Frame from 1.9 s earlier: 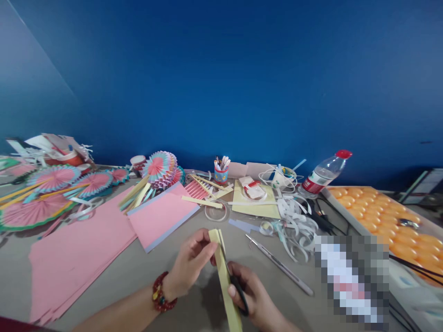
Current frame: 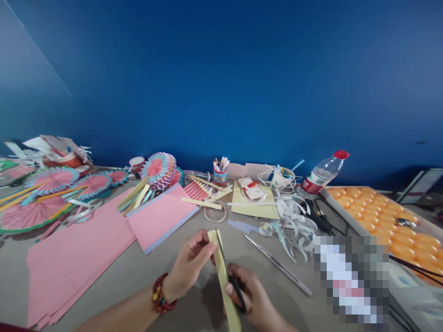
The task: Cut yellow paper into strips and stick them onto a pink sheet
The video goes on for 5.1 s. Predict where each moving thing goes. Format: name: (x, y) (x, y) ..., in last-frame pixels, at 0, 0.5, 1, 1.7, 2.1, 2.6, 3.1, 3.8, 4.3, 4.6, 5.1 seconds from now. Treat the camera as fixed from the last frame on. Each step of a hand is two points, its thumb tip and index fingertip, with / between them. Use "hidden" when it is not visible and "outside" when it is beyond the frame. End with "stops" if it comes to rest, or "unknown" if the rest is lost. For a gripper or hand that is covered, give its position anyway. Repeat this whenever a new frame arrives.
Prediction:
black-handled scissors: (228, 271) (228, 271) (242, 243) (240, 254) (246, 261) (256, 267) (259, 254) (259, 251) (257, 248) (260, 248) (246, 241)
folded yellow paper: (224, 279) (224, 280) (224, 276) (202, 274) (202, 258) (197, 253) (199, 261) (205, 265) (201, 259) (199, 257) (200, 255)
silver utility knife: (279, 266) (279, 266) (279, 266) (279, 266) (279, 266) (279, 266) (279, 266) (279, 266) (255, 269) (247, 269) (255, 259)
thin yellow paper sliver: hidden hidden (203, 251) hidden hidden hidden (206, 233) stops
left hand: (216, 241)/(214, 251) (216, 241)/(213, 251) (212, 239)/(213, 246) (211, 240)/(209, 242) (216, 237)/(211, 237) (216, 241)/(214, 242) (213, 258)/(217, 256) (214, 273)/(221, 261) (213, 258)/(220, 257) (215, 262)/(217, 255) (215, 261)/(217, 255)
right hand: (226, 284)/(236, 290) (225, 282)/(237, 289) (236, 251)/(236, 251) (250, 264)/(253, 257) (256, 274)/(256, 265) (268, 280)/(267, 272) (270, 264)/(269, 261) (277, 257)/(273, 252) (250, 261)/(238, 247) (246, 263)/(237, 249) (252, 256)/(244, 242)

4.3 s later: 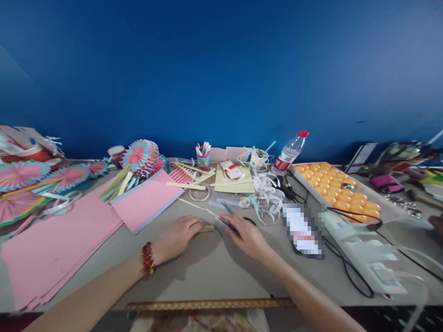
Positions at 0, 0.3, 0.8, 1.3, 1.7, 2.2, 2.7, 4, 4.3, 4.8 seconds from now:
black-handled scissors: (236, 217) (239, 217) (227, 214) (231, 206) (235, 208) stops
silver utility knife: (231, 228) (225, 229) (232, 222) (226, 224) (231, 225) (227, 232) (227, 231) (225, 235) stops
left hand: (199, 230)/(205, 229) (201, 233)/(203, 228) (200, 232)/(203, 228) (199, 232)/(201, 228) (199, 231)/(199, 230) (200, 232)/(202, 232) (199, 232)/(202, 231) (203, 270)/(212, 230) stops
right hand: (230, 228)/(221, 219) (227, 230)/(220, 220) (232, 224)/(226, 215) (230, 224)/(222, 217) (237, 228)/(227, 220) (234, 238)/(226, 232) (235, 238)/(226, 232) (238, 246)/(225, 236) stops

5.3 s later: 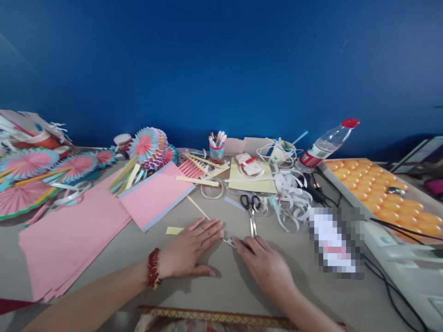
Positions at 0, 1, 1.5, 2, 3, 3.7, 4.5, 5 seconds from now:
folded yellow paper: (195, 231) (195, 232) (195, 232) (195, 232) hidden hidden (204, 234) (204, 234)
silver utility knife: (238, 247) (232, 246) (231, 247) (230, 247) (222, 246) (217, 246) (220, 247) (216, 249)
left hand: (216, 277)/(225, 233) (200, 278)/(212, 235) stops
right hand: (246, 253)/(234, 241) (239, 250)/(228, 237) (239, 251)/(227, 238) (247, 257)/(227, 243) (235, 257)/(218, 243) (228, 255)/(213, 243) (230, 257)/(216, 244) (227, 259)/(213, 245)

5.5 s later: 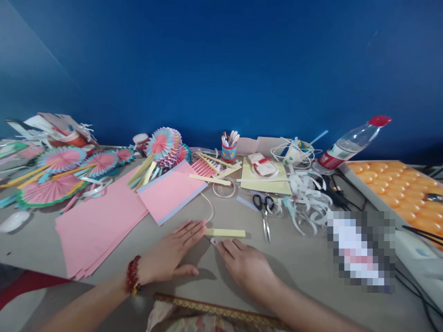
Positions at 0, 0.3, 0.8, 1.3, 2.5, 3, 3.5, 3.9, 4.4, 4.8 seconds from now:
silver utility knife: (221, 246) (220, 246) (212, 246) (210, 246) (209, 246) (208, 246) (199, 263) (219, 268) stops
left hand: (199, 274)/(207, 230) (190, 271)/(201, 231) (192, 272)/(202, 230) (183, 272)/(194, 230) (193, 235)/(207, 233) (192, 232)/(207, 234) (194, 232)/(207, 232) (204, 232)/(202, 228) (201, 231)/(198, 228) (206, 225)/(200, 231)
right hand: (230, 257)/(217, 243) (231, 256)/(217, 242) (219, 253)/(209, 243) (218, 253)/(207, 243) (218, 253)/(208, 244) (216, 253)/(206, 244) (207, 269)/(198, 261) (236, 280)/(217, 267) (231, 279)/(214, 264) (230, 278)/(213, 265)

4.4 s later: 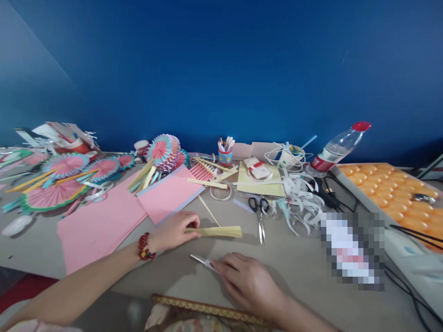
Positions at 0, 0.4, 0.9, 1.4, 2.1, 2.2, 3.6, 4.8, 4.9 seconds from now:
folded yellow paper: (213, 231) (217, 238) (214, 232) (210, 241) (207, 243) (207, 243) (207, 237) (199, 250) (193, 248)
silver utility knife: (215, 268) (214, 267) (214, 270) (244, 261) (256, 250) (252, 252) (251, 254) (254, 251) (254, 251)
single yellow paper strip: hidden (216, 233) (216, 221) (214, 215) stops
left hand: (198, 233)/(196, 230) (203, 227)/(197, 232) (211, 218)/(212, 210) (209, 244)/(208, 242) (206, 246)/(210, 238) (207, 246)/(210, 238) (204, 238)/(209, 233) (203, 235)/(201, 224) (198, 235)/(203, 223)
right hand: (227, 279)/(210, 265) (226, 278)/(210, 265) (227, 279)/(211, 266) (256, 269)/(239, 259) (265, 256)/(249, 242) (263, 259)/(247, 245) (264, 264)/(248, 247) (267, 260)/(251, 245) (268, 261)/(251, 246)

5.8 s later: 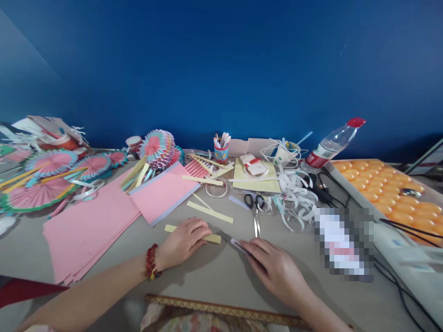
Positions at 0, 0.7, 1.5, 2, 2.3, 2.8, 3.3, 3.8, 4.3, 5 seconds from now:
folded yellow paper: (193, 233) (193, 232) (193, 232) (193, 232) (193, 232) (194, 232) (194, 232) (194, 232) (204, 233) (204, 232)
silver utility knife: (242, 248) (238, 251) (238, 251) (235, 252) (229, 252) (227, 251) (220, 250) (215, 249) (226, 247) (213, 247)
left hand: (207, 240)/(211, 236) (209, 238)/(210, 236) (207, 276)/(219, 236) unknown
right hand: (254, 255)/(239, 243) (251, 258)/(235, 247) (249, 258)/(237, 247) (245, 257)/(233, 246) (239, 257)/(227, 246) (239, 258)/(225, 245) (230, 256)/(218, 243) (225, 255)/(213, 243) (235, 255)/(225, 243) (222, 255)/(211, 241)

